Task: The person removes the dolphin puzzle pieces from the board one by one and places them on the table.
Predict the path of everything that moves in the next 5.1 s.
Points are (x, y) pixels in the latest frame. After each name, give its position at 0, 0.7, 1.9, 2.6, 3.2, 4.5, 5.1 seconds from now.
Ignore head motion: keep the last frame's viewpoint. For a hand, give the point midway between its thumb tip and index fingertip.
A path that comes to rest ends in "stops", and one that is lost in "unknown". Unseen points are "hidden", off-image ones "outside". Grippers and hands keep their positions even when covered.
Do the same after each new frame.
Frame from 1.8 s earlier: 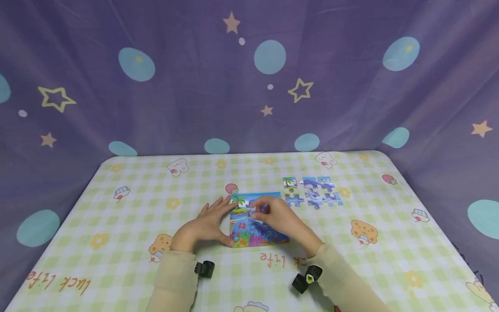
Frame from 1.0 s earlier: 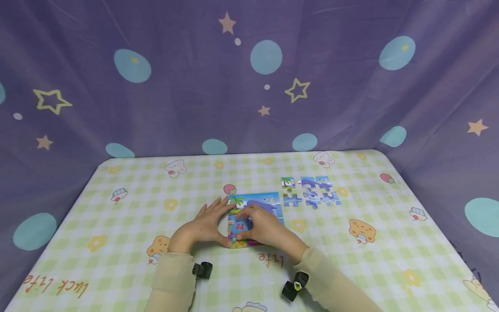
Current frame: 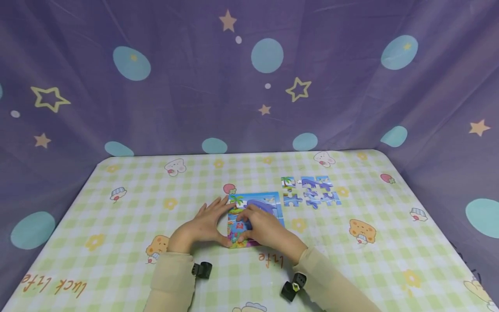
puzzle piece with red fish and green coral: (240, 233) (240, 232) (241, 232) (240, 231) (240, 231) (241, 231) (254, 225)
right hand: (231, 231) (233, 231) (233, 232) (232, 232) (232, 230) (230, 222) (246, 216)

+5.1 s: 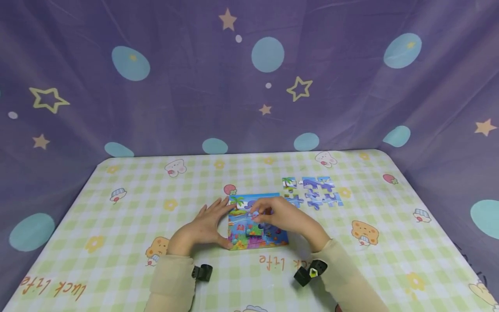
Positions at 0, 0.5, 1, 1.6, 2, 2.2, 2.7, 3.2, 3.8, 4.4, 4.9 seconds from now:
puzzle piece with red fish and green coral: (254, 227) (271, 216) (285, 212) (294, 215) (295, 216) stops
right hand: (246, 217) (264, 207) (278, 203) (288, 207) (288, 209) (287, 210) (286, 209) (285, 207) (270, 211) (258, 222) (251, 230)

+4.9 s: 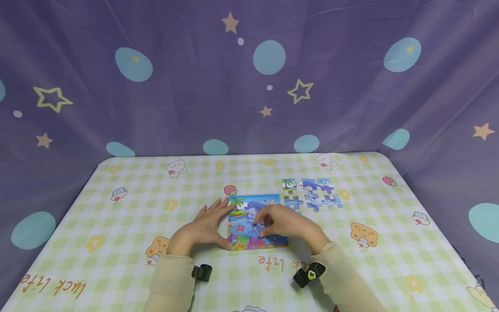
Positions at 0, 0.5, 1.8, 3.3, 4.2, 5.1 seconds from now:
puzzle piece with dolphin tail and pink coral: (256, 236) (256, 235) (255, 233) (292, 224) (314, 218) (316, 218)
right hand: (251, 231) (248, 233) (246, 236) (285, 223) (311, 214) (308, 215)

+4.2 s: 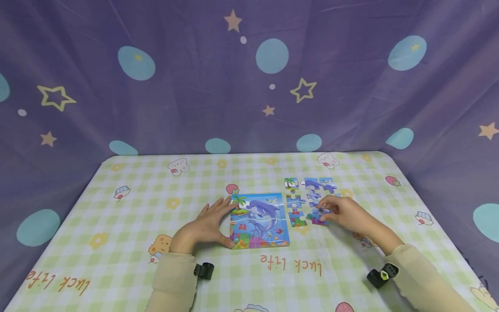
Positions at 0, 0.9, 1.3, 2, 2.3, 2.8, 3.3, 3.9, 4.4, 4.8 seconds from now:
right hand: (313, 214) (310, 214) (298, 219) (277, 227) (271, 229) (267, 229) (268, 229) (274, 224) (276, 223) (280, 222)

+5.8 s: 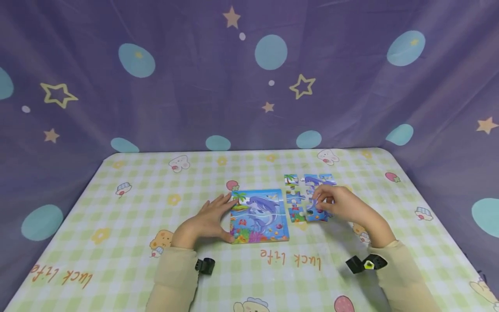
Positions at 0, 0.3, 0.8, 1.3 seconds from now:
blue puzzle piece with small red fish: (317, 211) (326, 210) (336, 210) (340, 213)
right hand: (310, 204) (318, 201) (327, 201) (332, 204)

